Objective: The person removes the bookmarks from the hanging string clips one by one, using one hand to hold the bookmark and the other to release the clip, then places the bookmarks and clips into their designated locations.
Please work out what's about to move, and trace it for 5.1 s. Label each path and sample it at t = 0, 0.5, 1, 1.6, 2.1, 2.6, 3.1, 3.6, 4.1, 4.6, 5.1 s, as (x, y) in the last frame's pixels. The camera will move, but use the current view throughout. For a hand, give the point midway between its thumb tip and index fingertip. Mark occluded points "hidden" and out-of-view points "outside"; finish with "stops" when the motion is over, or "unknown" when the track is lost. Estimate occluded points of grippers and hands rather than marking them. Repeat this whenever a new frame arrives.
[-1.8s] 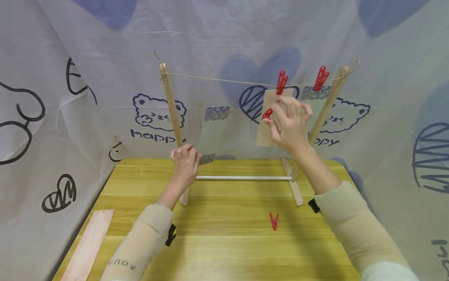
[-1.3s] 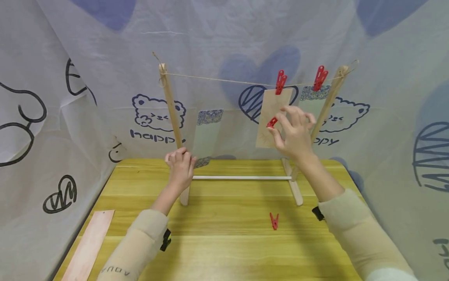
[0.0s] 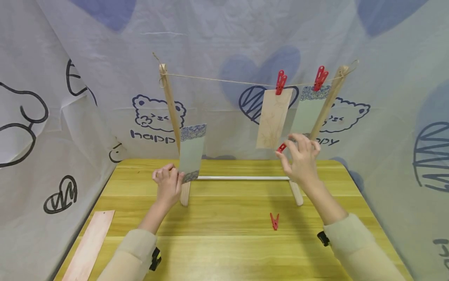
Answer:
pale green bookmark with blue patterned ends: (191, 153) (183, 159) (177, 164) (168, 173) (163, 179) (153, 186) (148, 192) (141, 198) (135, 206) (129, 213) (127, 219)
red plastic clip: (281, 148) (284, 157) (285, 164) (287, 172) (291, 180) (292, 187) (292, 192) (293, 196) (293, 199) (294, 204) (293, 207)
left hand: (182, 173) (175, 180) (169, 185) (161, 191) (154, 197) (146, 204) (141, 209) (134, 215) (127, 221) (120, 228) (116, 233)
right hand: (276, 148) (278, 155) (278, 162) (280, 170) (283, 176) (283, 182) (283, 187) (284, 192) (284, 195) (284, 198) (284, 201)

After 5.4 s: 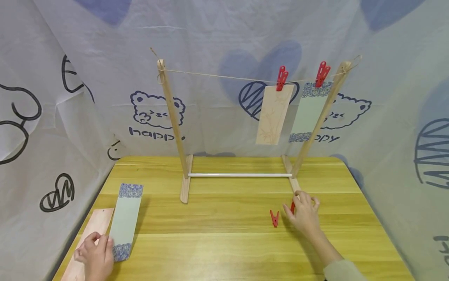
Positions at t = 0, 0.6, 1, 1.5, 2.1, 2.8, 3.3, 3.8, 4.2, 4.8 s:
pale green bookmark with blue patterned ends: (126, 222) (122, 229) (120, 234) (118, 236) (116, 238) stops
red plastic clip: (293, 208) (292, 213) (292, 215) (291, 217) (291, 217) (290, 218) (290, 218) hidden hidden hidden
left hand: (114, 234) (109, 240) (105, 243) (103, 245) (101, 247) stops
right hand: (283, 202) (282, 205) (282, 207) (282, 209) stops

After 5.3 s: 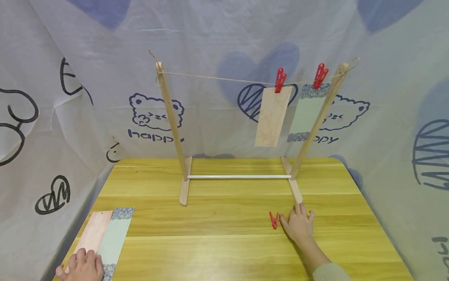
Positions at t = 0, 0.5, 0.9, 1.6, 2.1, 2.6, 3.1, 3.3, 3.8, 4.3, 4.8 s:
left hand: (98, 254) (99, 253) (99, 251) (118, 228) (147, 201) (168, 176) (180, 160) (184, 156) (193, 150) (207, 142) (220, 135)
right hand: (281, 211) (281, 211) (281, 212) (286, 202) (289, 189) (292, 175) (298, 160) (299, 154) (302, 138) (303, 122) (301, 112)

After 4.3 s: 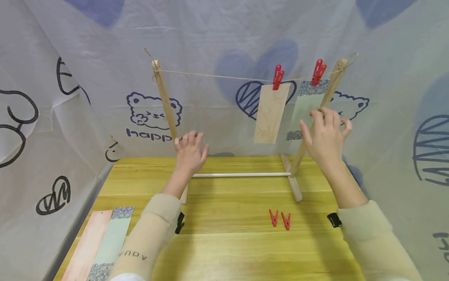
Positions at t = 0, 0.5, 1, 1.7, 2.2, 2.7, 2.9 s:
left hand: (205, 140) (219, 133) (229, 130) (243, 128) (248, 128) (252, 129) unknown
right hand: (301, 120) (299, 109) (297, 101) (288, 85) (280, 77) (276, 73) unknown

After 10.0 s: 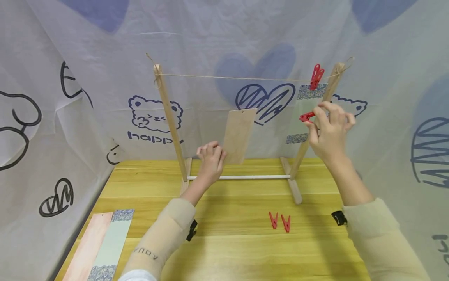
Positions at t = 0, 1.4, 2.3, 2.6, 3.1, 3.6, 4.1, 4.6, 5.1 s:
light wooden bookmark: (238, 137) (216, 153) (203, 166) (199, 170) (192, 178) (184, 184) (176, 189) (168, 197) (164, 204)
red plastic clip: (307, 116) (307, 140) (307, 153) (306, 156) (305, 163) (305, 171) (305, 178) (305, 185) (303, 192)
left hand: (223, 153) (203, 168) (189, 179) (185, 183) (180, 190) (173, 196) (165, 202) (159, 209) (155, 215)
right hand: (303, 116) (302, 139) (301, 150) (300, 154) (298, 161) (296, 167) (296, 173) (295, 180) (294, 186)

